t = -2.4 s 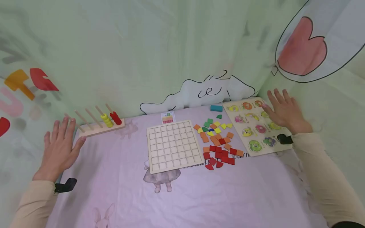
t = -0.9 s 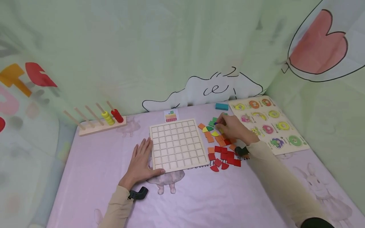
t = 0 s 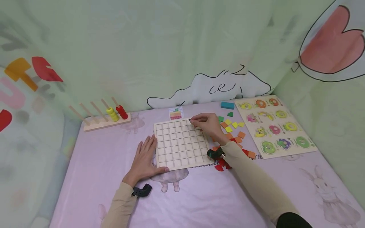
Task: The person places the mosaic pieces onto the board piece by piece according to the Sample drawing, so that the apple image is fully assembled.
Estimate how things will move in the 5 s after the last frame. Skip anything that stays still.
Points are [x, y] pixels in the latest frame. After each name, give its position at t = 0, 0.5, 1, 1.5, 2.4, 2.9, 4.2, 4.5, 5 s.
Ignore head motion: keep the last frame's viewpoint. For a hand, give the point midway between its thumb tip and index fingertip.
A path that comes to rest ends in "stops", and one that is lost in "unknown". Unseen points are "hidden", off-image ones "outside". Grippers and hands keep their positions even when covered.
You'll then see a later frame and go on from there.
blue mosaic piece: [190, 120] [174, 128] [172, 130] stops
green quarter-circle piece: [215, 128] [215, 128] [215, 128] [215, 128] [215, 128] [215, 128] [209, 114] [203, 113] [185, 116]
right hand: [200, 120] [182, 129] [181, 131] [181, 132] [217, 122] [223, 129] [217, 112] [214, 110] [195, 115]

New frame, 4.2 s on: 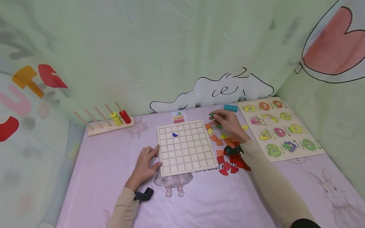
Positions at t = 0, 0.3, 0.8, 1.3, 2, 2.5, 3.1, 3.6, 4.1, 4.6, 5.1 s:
green quarter-circle piece: [212, 117] [206, 115] [188, 119] [181, 127] stops
green square piece: [220, 125] [220, 125] [220, 125] [220, 125] [220, 125] [220, 125] [220, 125] [220, 125] [217, 127] [212, 120] [195, 121]
right hand: [220, 115] [217, 113] [198, 118] [190, 126] [190, 127] [191, 127] [196, 126] [227, 124] [226, 128] [220, 118] [204, 121]

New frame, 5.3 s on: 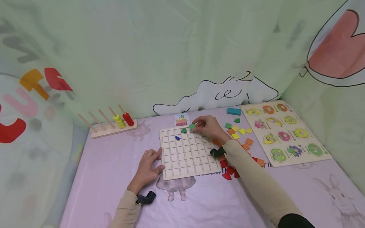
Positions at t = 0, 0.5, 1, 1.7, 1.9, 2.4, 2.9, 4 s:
green quarter-circle piece: [237, 120] [237, 120] [237, 120] [236, 118] [238, 120] [238, 117] [221, 118] [191, 134]
right hand: [201, 127] [199, 129] [199, 129] [239, 117] [243, 120] [243, 119] [229, 118] [199, 134]

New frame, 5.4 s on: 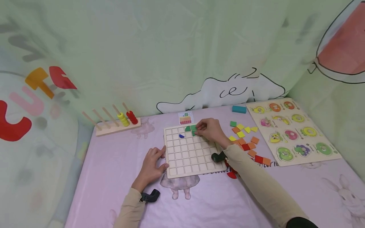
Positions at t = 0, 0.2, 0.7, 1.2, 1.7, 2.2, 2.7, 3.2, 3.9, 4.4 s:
green square piece: [233, 124] [233, 124] [233, 124] [232, 124] [223, 117] [206, 117] [191, 129] [189, 134] stops
right hand: [204, 130] [207, 129] [237, 119] [240, 122] [231, 116] [213, 117] [200, 130] [197, 135] [198, 133] [224, 130]

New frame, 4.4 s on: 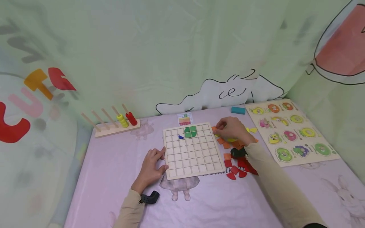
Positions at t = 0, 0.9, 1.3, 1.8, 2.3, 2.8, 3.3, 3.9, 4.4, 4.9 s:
yellow quarter-circle piece: hidden [216, 134] [217, 136] [214, 126] [185, 134] [170, 143] stops
right hand: [224, 131] [224, 135] [224, 137] [219, 127] [195, 135] [179, 143] [178, 144] [178, 144] [208, 129] [245, 126]

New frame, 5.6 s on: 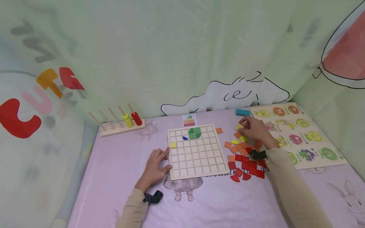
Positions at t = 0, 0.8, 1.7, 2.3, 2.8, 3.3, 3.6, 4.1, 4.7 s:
yellow square piece: [240, 127] [195, 133] [180, 144] stops
yellow quarter-circle piece: [235, 142] [235, 142] [235, 142] [235, 142] [235, 142] [235, 141] [234, 141] [231, 134] [211, 133]
right hand: [247, 127] [205, 133] [189, 144] [193, 142] [233, 138] [241, 142] [241, 142] [239, 137] [220, 133]

